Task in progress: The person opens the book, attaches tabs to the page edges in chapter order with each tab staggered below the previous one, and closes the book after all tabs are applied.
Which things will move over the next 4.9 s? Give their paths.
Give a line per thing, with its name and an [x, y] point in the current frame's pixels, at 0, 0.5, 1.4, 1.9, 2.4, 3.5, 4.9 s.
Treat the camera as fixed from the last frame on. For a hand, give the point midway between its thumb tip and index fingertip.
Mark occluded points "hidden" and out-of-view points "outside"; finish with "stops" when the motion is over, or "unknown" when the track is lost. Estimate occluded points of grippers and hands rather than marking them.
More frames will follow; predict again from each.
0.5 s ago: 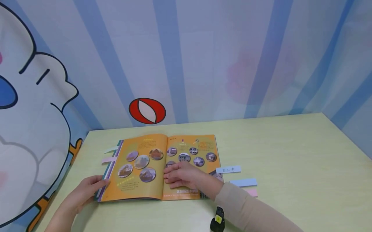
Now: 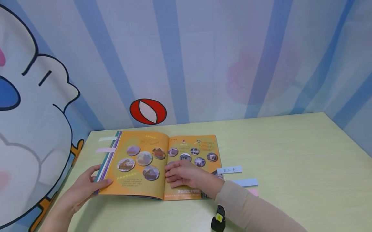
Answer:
purple-covered picture book with tabs: [162, 166] [161, 165] [165, 163] [169, 163] [176, 164] [186, 164] [194, 160]
left hand: [115, 168] [117, 163] [130, 150] [145, 145] [160, 144] [190, 155] [193, 178]
right hand: [166, 166] [163, 161] [154, 154] [153, 148] [158, 141] [181, 142] [206, 152]

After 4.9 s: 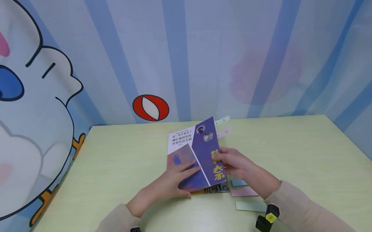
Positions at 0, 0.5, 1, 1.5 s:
right hand: [209, 151] [215, 160] [221, 162] [214, 165]

